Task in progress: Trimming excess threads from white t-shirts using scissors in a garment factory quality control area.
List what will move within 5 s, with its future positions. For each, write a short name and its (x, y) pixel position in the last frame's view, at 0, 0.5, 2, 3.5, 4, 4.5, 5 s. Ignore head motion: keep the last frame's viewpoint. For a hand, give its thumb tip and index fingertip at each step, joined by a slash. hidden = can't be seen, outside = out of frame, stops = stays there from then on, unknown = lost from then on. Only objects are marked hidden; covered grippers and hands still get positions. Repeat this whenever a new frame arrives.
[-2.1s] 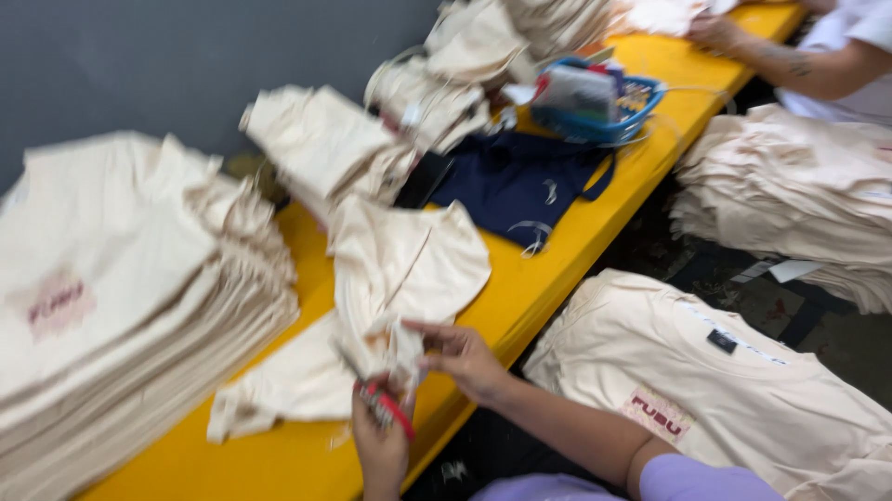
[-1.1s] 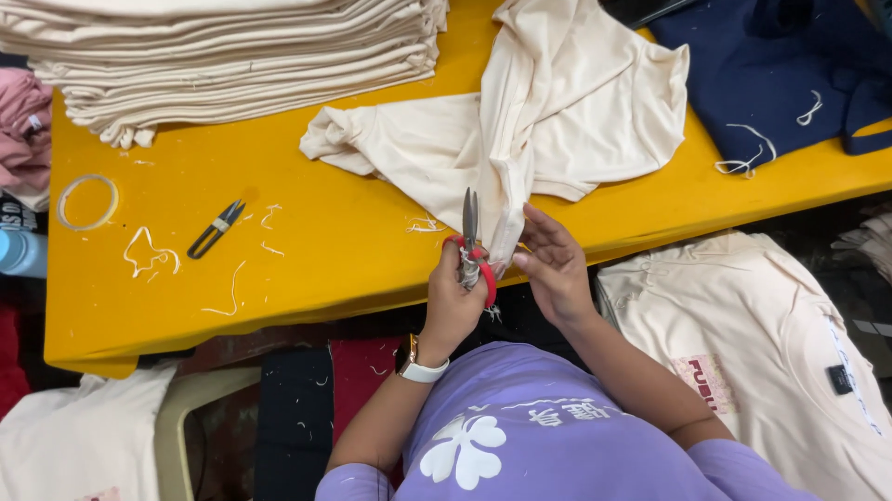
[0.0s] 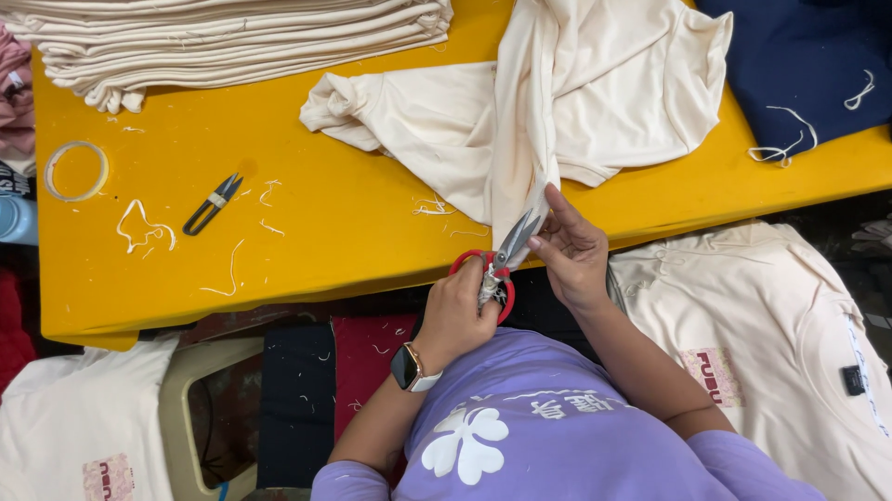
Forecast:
red-handled scissors: (498, 264) (503, 262) (514, 254) (512, 258) (501, 264) (509, 260) (517, 251)
left hand: (489, 303)/(486, 280) (493, 298)/(492, 274) (505, 295)/(504, 270) (502, 297)/(504, 274) (492, 303)/(490, 276) (499, 298)/(497, 274) (507, 289)/(507, 265)
right hand: (527, 243)/(552, 187) (534, 232)/(558, 186) (539, 230)/(563, 181) (543, 228)/(574, 174) (547, 226)/(579, 164) (555, 216)/(577, 174) (546, 226)/(575, 177)

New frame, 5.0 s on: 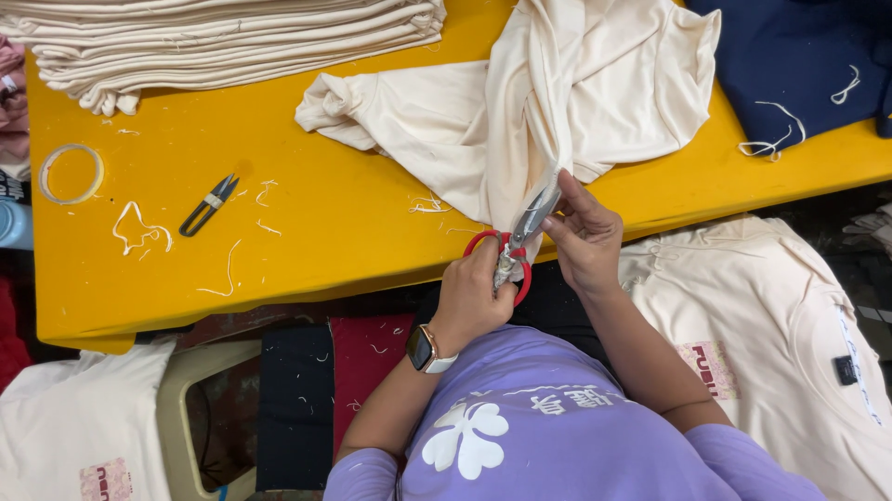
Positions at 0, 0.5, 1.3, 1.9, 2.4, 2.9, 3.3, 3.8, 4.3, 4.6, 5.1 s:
left hand: (504, 285)/(502, 261) (509, 285)/(506, 259) (512, 279)/(513, 247) (490, 290)/(492, 270) (501, 288)/(501, 265) (504, 288)/(502, 264) (505, 290)/(507, 266) (511, 286)/(510, 259) (518, 282)/(515, 253) (514, 285)/(516, 255) (522, 283)/(520, 251)

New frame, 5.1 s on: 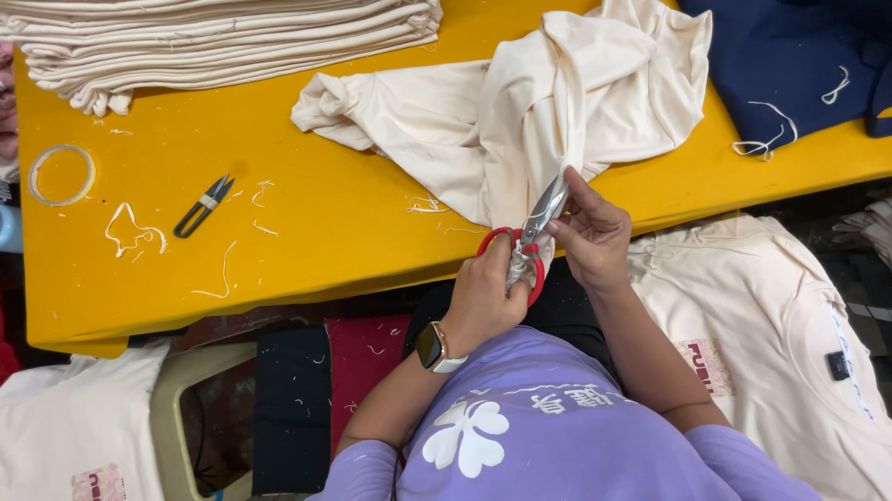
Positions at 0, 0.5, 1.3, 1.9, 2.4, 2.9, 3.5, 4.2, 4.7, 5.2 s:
right hand: (544, 227)/(571, 173) (551, 225)/(576, 173) (555, 224)/(586, 171) (562, 220)/(591, 172) (564, 216)/(588, 175) (570, 218)/(593, 179) (566, 223)/(592, 175) (565, 225)/(592, 180) (561, 227)/(592, 173) (565, 224)/(595, 173)

